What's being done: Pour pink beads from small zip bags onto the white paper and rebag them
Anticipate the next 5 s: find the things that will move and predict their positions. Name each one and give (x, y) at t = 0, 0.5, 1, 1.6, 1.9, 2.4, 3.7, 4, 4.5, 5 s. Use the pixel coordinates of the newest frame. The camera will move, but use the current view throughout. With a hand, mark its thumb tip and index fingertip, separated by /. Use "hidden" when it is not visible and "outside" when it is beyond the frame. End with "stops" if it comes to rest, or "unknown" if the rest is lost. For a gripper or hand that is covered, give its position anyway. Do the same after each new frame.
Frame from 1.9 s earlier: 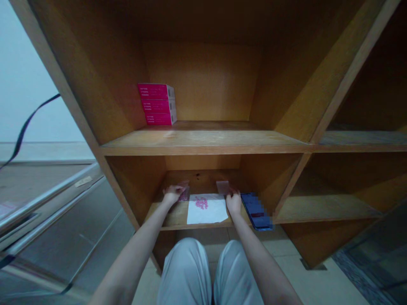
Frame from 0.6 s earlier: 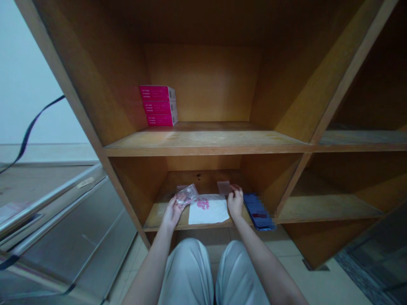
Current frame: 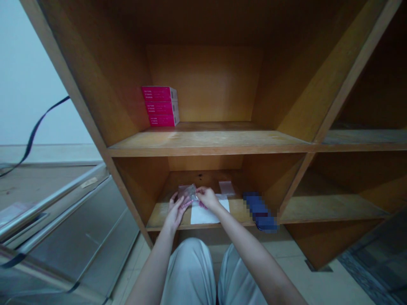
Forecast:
left hand: (183, 199)/(179, 194) (185, 204)/(185, 201) (186, 200)/(186, 199) (187, 202)/(186, 203) (185, 201)/(184, 202) (183, 199)/(183, 199) (188, 204)/(187, 197) (190, 205)/(188, 202) (189, 206)/(189, 198) (189, 204)/(188, 197)
right hand: (198, 194)/(194, 194) (191, 196)/(189, 197) (190, 198)/(188, 201) (187, 199)/(186, 198) (191, 195)/(191, 194) (191, 197)/(191, 199) (192, 198)/(189, 195) (190, 193)/(191, 197) (189, 196)/(192, 201) (189, 199)/(191, 203)

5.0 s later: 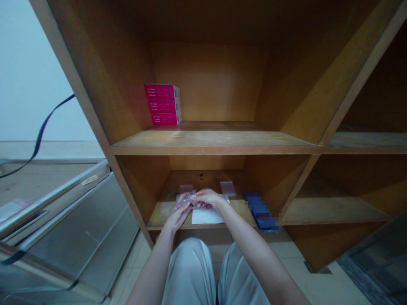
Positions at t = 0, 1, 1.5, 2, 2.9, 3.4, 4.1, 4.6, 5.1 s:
small clear zip bag: (186, 200) (186, 199) (190, 199) (200, 199) (202, 197) (201, 195) (199, 196) (201, 193) (202, 193)
left hand: (190, 204)/(189, 196) (189, 201)/(187, 196) (194, 202)/(193, 193) (205, 203)/(204, 196) (207, 201)/(206, 194) (206, 199)/(206, 195) stops
right hand: (190, 198)/(193, 203) (217, 191)/(211, 187) (216, 191)/(210, 188) (213, 190)/(206, 190) stops

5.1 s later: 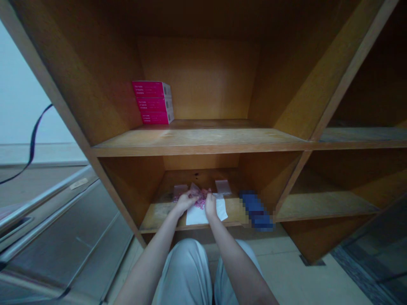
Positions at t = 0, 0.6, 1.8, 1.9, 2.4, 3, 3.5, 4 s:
small clear zip bag: (196, 193) (191, 196) (185, 198) (186, 197) (189, 195) (193, 198) (193, 202) (193, 205)
left hand: (200, 198)/(201, 194) (194, 197)/(195, 193) (188, 201)/(187, 194) (187, 201)/(186, 194) (186, 201)/(188, 196) (184, 199)/(187, 195) (185, 200)/(188, 196) (188, 202)/(187, 199)
right hand: (209, 190)/(201, 191) (210, 191)/(201, 191) (191, 195)/(194, 197) (193, 194)/(196, 194) (197, 192)/(199, 191) (202, 193)/(202, 191) (199, 196)/(197, 195) (199, 200)/(198, 203)

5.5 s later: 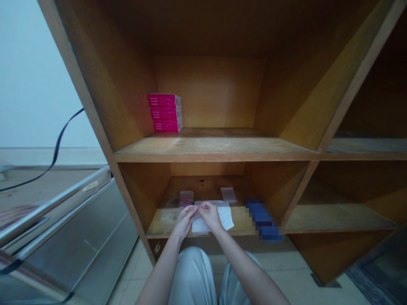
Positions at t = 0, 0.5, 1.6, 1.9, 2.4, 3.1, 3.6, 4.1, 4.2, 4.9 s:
small clear zip bag: (197, 213) (197, 215) (198, 212) (198, 212) (197, 211) (216, 192) (222, 192) (227, 192) stops
left hand: (197, 210)/(197, 208) (196, 210)/(195, 208) (194, 208)/(194, 206) (192, 207)/(194, 205) (192, 206)/(195, 204) (190, 205)/(193, 201) (190, 205)/(193, 201) (191, 205)/(193, 201) (191, 205)/(193, 201) (196, 205)/(197, 202)
right hand: (200, 208)/(198, 209) (198, 208)/(197, 208) (201, 204)/(201, 210) (201, 204)/(200, 208) (203, 202)/(201, 209) (219, 197)/(218, 193) unknown

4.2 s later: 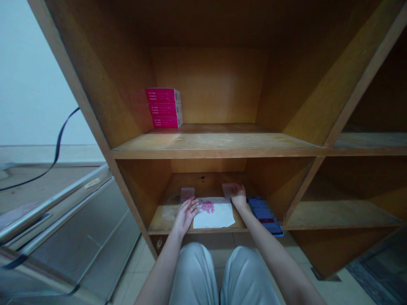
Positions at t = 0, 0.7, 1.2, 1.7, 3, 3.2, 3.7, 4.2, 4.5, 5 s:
small clear zip bag: (188, 192) (188, 192) (188, 192) (189, 194) (185, 205) stops
left hand: (191, 202)/(194, 198) (196, 202)/(198, 199) (191, 200)/(192, 196) (192, 199)/(192, 200) (182, 205)/(180, 203) (181, 205)/(181, 203) (184, 205)/(181, 204) (185, 207)/(178, 201) (187, 210)/(185, 207) (188, 207)/(187, 204)
right hand: (232, 189)/(230, 185) (223, 202)/(218, 197) (223, 202)/(219, 198) (224, 201)/(219, 198) (223, 202)/(218, 199) (221, 203)/(216, 199) (195, 200)/(196, 198) (193, 199)/(195, 202) (191, 201)/(193, 202) (191, 203)/(189, 206)

